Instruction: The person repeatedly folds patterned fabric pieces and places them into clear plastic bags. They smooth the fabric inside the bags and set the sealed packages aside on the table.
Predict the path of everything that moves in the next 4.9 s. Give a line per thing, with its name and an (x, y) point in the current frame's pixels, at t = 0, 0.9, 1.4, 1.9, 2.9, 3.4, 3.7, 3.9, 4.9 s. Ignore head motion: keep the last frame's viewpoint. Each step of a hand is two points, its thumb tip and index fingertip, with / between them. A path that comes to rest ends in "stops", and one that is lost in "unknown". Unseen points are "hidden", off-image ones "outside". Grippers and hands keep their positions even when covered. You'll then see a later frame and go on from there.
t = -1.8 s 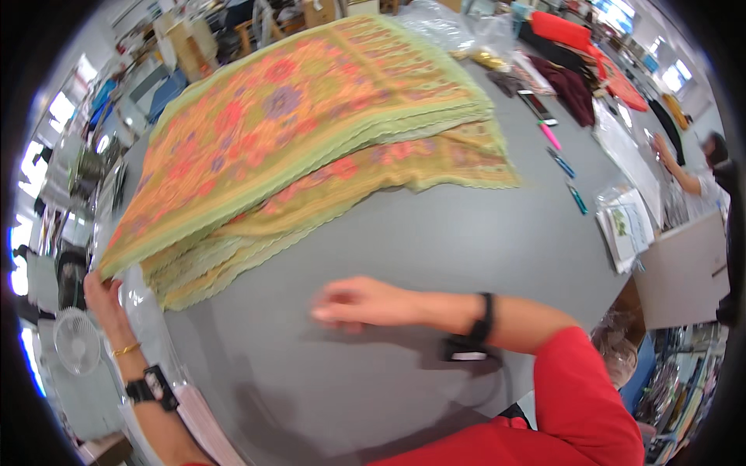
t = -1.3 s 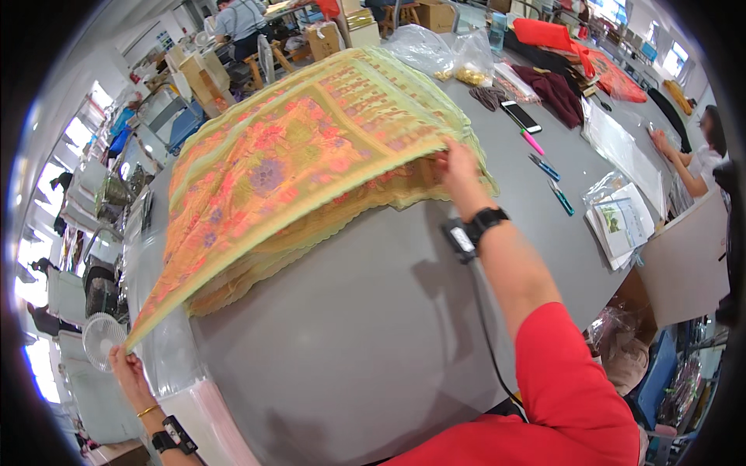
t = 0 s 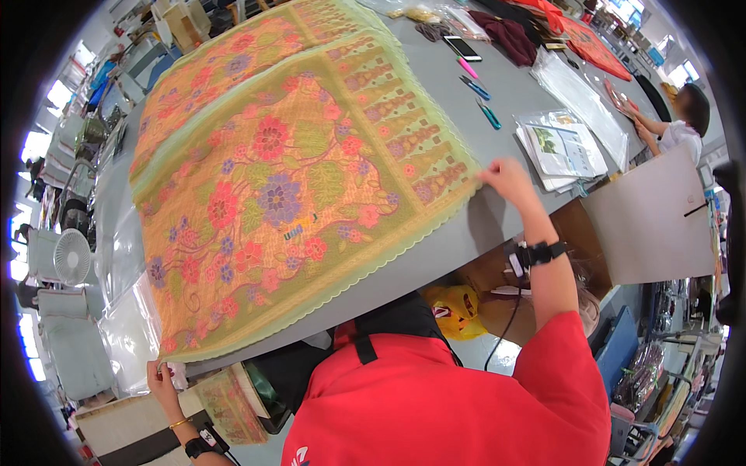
orange and green floral scarf: (280, 198) (283, 232) (272, 244) (287, 246) (258, 261) (217, 276) (231, 262) (257, 256) (240, 269)
left hand: (162, 362)/(163, 361) (144, 394)/(149, 394) (116, 327)/(122, 319) (145, 261)/(148, 274) (211, 325)/(200, 332) (104, 337)/(100, 338) (244, 321)/(237, 308) (309, 302)/(307, 291) (158, 318)/(162, 321)
right hand: (477, 172)/(492, 176) (553, 213)/(550, 207) (548, 142)/(541, 127) (470, 115)/(481, 119) (187, 234)/(173, 221) (104, 197)/(104, 194) (230, 179)/(219, 177) (287, 178)/(278, 183) (166, 206)/(165, 203)

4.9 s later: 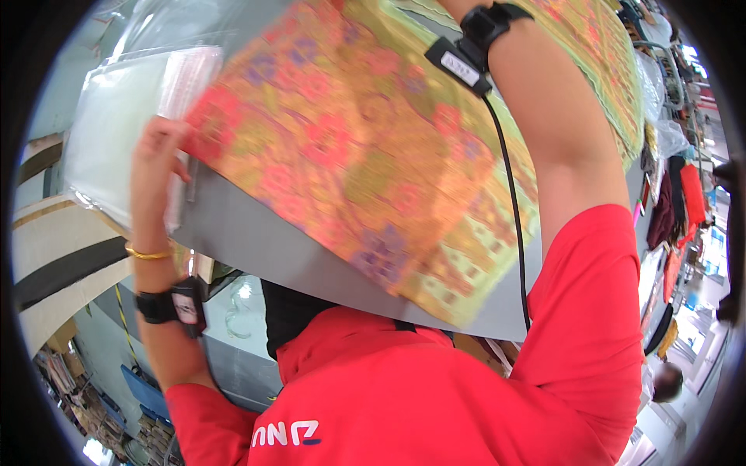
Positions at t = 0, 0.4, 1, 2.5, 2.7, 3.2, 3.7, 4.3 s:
orange and green floral scarf: (356, 157) (330, 141) (335, 163) (396, 215) (403, 205) (402, 207) (418, 213) (481, 274)
clear plastic bag: (134, 128) (134, 128) (134, 128) (134, 128) (134, 128) (141, 129) (137, 131) (400, 195)
left hand: (178, 127)/(181, 134) (217, 221)/(215, 221) (301, 286)/(301, 269) (307, 263)/(299, 250) (334, 241)/(320, 232) (150, 143)/(144, 142) (80, 93)/(81, 89) (424, 245)/(436, 231)
right hand: outside (462, 64)/(460, 57) (463, 184)/(456, 173) (446, 228)/(432, 164) (363, 234)/(344, 176) (368, 206)/(356, 190) (377, 204)/(372, 189) (417, 242)/(418, 227)

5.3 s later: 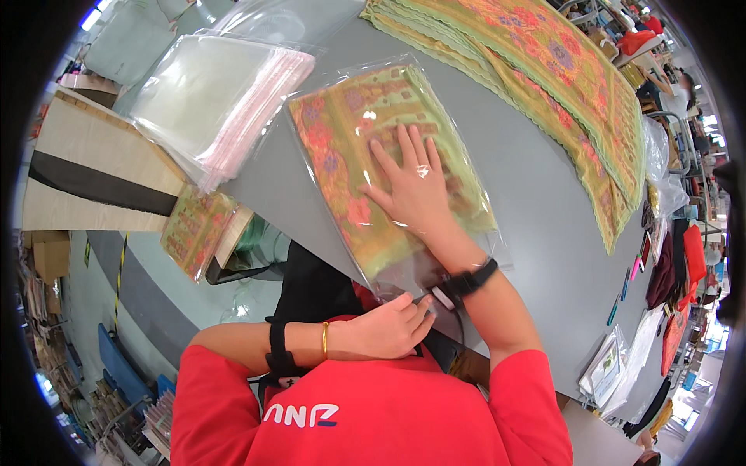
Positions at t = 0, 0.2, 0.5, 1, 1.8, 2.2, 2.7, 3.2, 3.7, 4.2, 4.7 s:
orange and green floral scarf: (385, 163) (381, 159) (397, 169) (397, 160) (412, 151) (413, 158) (415, 167) (409, 175) (399, 161) (390, 178) (381, 177)
clear plastic bag: (393, 181) (392, 185) (404, 189) (403, 171) (419, 182) (430, 200) (420, 200) (413, 193) (400, 163) (388, 179) (377, 179)
left hand: (409, 347)/(427, 314) (406, 344)/(426, 322) (348, 120)/(346, 97) (368, 114)/(379, 83) (405, 208)/(438, 173) unknown
right hand: (362, 187)/(374, 141) (358, 176)/(377, 133) (363, 150)/(378, 114) (373, 97)/(398, 71) (457, 251)/(479, 217) (425, 313)/(415, 308) (580, 391)/(582, 381) (506, 241)/(501, 240) (498, 212)/(500, 202) (461, 267)/(449, 223) (467, 177)/(470, 150)

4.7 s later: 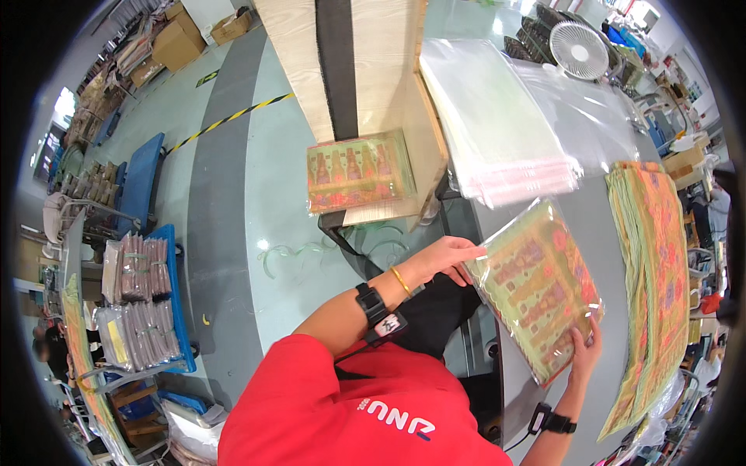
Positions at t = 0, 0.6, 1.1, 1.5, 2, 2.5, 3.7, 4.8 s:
orange and green floral scarf: (536, 289) (374, 160) (365, 176) stops
clear plastic bag: (536, 289) (371, 160) (365, 176) stops
orange and green floral scarf: (662, 268) (662, 268) (662, 268) (662, 268) (662, 268) (664, 290) (604, 330) (637, 321)
left hand: (483, 249)/(479, 264) (265, 207)/(274, 195) (317, 203)/(318, 199) (306, 156)/(298, 150) (610, 164)/(603, 162) (617, 122)/(616, 125) (512, 139)/(517, 142) (593, 67)/(587, 69)
right hand: (576, 332)/(588, 317) (462, 134)/(457, 112) (550, 281)/(549, 274) (570, 402)/(572, 402) (568, 410)/(568, 415) (617, 279)/(596, 274) (592, 455)/(589, 457) unknown

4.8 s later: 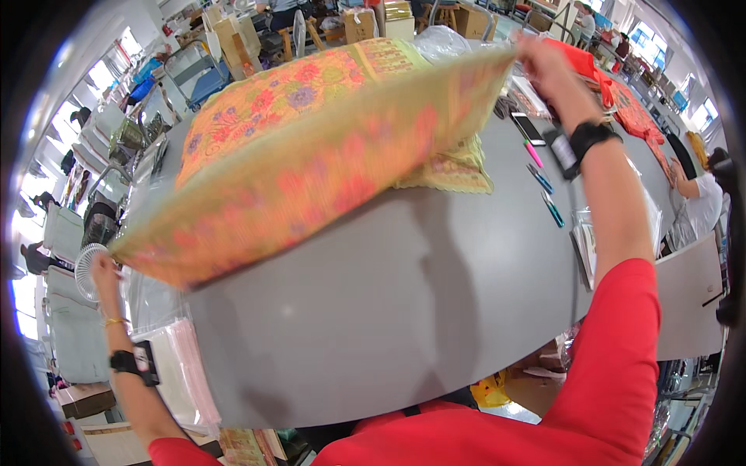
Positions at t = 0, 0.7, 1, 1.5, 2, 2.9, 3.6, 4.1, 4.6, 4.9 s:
orange and green floral scarf: (326, 169) (343, 128) (359, 238) (377, 316) (372, 296) (313, 322) (266, 337) (342, 307) (348, 313) (334, 326)
left hand: (104, 253)/(109, 256) (69, 316)/(70, 300) (121, 375)/(122, 363) (193, 426)/(194, 421) (189, 303)/(192, 303) (236, 384)/(217, 372) (145, 386)/(141, 381) (360, 380)/(359, 374) (370, 375)/(356, 362) (264, 381)/(251, 380)
right hand: (515, 43)/(512, 39) (661, 140)/(646, 114) (631, 227)/(626, 216) (606, 290)/(602, 291) (559, 190)/(560, 194) (430, 260)/(417, 242) (143, 266)/(139, 263) (344, 241)/(341, 242) (369, 236)/(362, 237) (239, 252)/(228, 249)

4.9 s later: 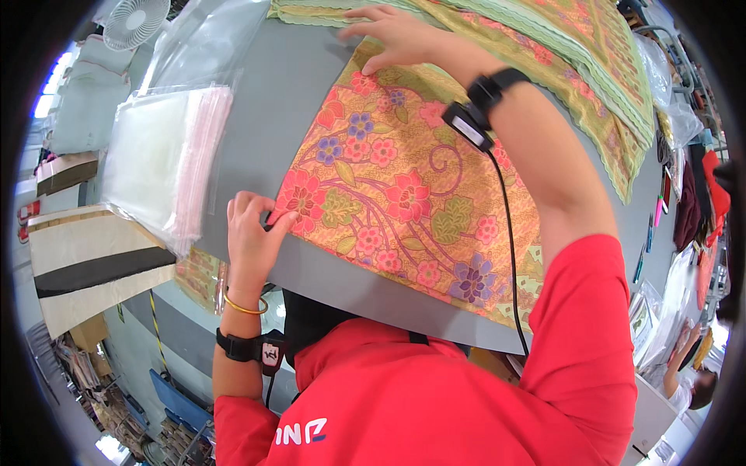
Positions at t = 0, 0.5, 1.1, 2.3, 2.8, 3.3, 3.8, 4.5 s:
orange and green floral scarf: (408, 192) (326, 170) (329, 190) (412, 239) (420, 238) (420, 229) (423, 227) (477, 271)
clear plastic bag: (167, 163) (167, 163) (167, 163) (167, 163) (167, 163) (172, 156) (164, 156) (353, 194)
left hand: (286, 211)/(269, 202) (161, 179)/(156, 184) (283, 288)/(279, 278) (378, 187)/(384, 152) (342, 242)/(330, 237) (178, 164)/(175, 165) (153, 154)/(153, 160) (410, 257)/(417, 242)
right hand: (358, 44)/(348, 34) outside (440, 233)/(431, 216) (492, 259)/(493, 206) (367, 250)/(350, 229) (393, 228)/(379, 214) (392, 224)/(380, 211) (414, 255)/(409, 239)

